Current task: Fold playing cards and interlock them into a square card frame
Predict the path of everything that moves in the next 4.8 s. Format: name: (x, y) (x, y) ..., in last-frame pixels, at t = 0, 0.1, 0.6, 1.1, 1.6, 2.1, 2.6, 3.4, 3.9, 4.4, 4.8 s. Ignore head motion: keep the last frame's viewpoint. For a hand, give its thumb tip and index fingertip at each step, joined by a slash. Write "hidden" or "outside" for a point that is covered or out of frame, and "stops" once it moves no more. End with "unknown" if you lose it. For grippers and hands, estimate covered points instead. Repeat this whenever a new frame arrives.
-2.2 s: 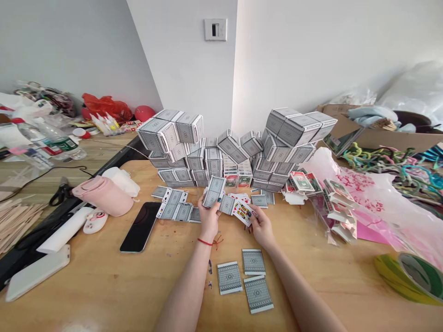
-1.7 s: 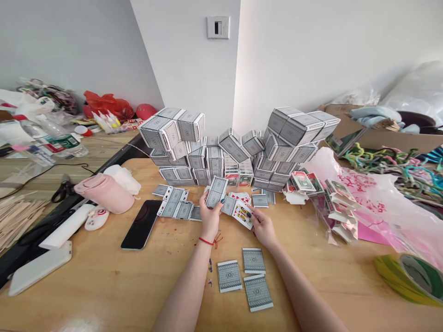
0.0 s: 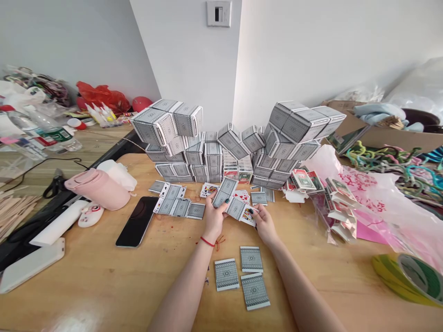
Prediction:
interlocked gray-backed card assembly: (228, 199) (228, 199) (231, 201) (234, 203) stops
left hand: (228, 203)/(218, 193) (228, 203)/(218, 193) (231, 205)/(220, 195) (233, 210)/(228, 199) (238, 214)/(232, 202) (238, 213)/(232, 203) (237, 212)/(232, 203) (237, 212)/(231, 205) (236, 209)/(229, 205) (239, 212)/(232, 203) (238, 211)/(234, 204)

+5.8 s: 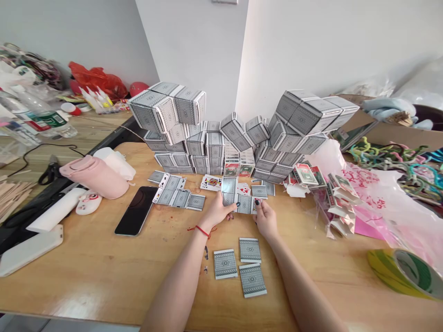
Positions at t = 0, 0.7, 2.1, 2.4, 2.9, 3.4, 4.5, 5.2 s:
right hand: (256, 203)/(254, 209) (250, 204)/(252, 214) (250, 204)/(250, 208) (250, 203)/(250, 212) (253, 204)/(253, 204) (254, 207)/(255, 209) (250, 206)/(252, 210) (247, 211)/(251, 216)

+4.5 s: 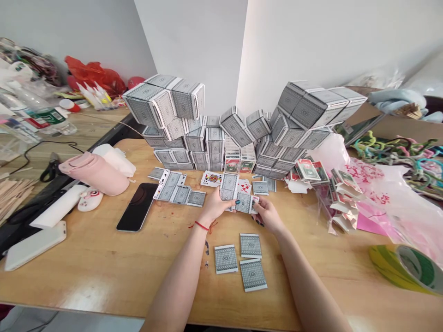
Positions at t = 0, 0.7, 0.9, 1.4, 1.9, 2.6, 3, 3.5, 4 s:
red-suit face playing card: (251, 205) (250, 204) (248, 203) (249, 203) (249, 204) (246, 197) stops
right hand: (251, 202)/(252, 206) (248, 207)/(252, 212) (251, 207)/(252, 208) (250, 206)/(256, 206) (248, 207)/(255, 208) (258, 200)/(257, 199) (260, 202)/(264, 204) (257, 201)/(257, 196) (254, 201)/(250, 202)

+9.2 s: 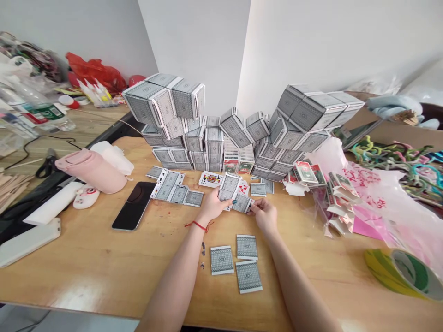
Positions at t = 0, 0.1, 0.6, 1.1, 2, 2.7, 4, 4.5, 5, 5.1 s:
red-suit face playing card: (248, 206) (248, 206) (248, 206) (246, 201) (251, 200) (255, 199) hidden hidden hidden hidden
left hand: (233, 201)/(230, 190) (233, 201)/(230, 191) (232, 201)/(230, 191) (231, 199)/(227, 188) (236, 201)/(231, 190) (239, 200)/(233, 189) (240, 200)/(237, 191) (242, 202)/(237, 191) stops
right hand: (249, 204)/(253, 207) (249, 204)/(253, 207) (249, 204)/(254, 207) (252, 202)/(253, 201) (252, 201)/(251, 203) (260, 196)/(257, 194) (255, 199)/(247, 194) (255, 199)/(246, 207) (255, 198)/(252, 206) (255, 197)/(252, 207)

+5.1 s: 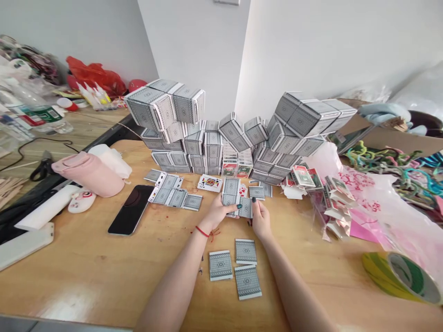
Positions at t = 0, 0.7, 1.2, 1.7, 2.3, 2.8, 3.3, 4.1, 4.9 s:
interlocked gray-backed card assembly: (236, 198) (236, 200) (218, 194) (224, 199) (226, 205) (227, 206) (230, 208) (235, 214) (235, 213)
black-suit face playing card: hidden hidden hidden hidden (242, 196) (241, 200) (244, 204) (246, 208) (246, 207)
left hand: (241, 207)/(237, 195) (242, 208)/(238, 197) (220, 199)/(220, 190) (222, 198)/(224, 193) (224, 197)/(226, 187) (225, 198)/(224, 186) (228, 200)/(227, 187) (234, 205)/(235, 193) (234, 204)/(233, 193)
right hand: (254, 201)/(251, 211) (254, 205)/(252, 219) (244, 202)/(245, 195) (243, 204)/(247, 196) (249, 200)/(247, 204) (248, 203)/(245, 195) (251, 203)/(246, 196) (250, 203)/(245, 195) (248, 203)/(254, 215)

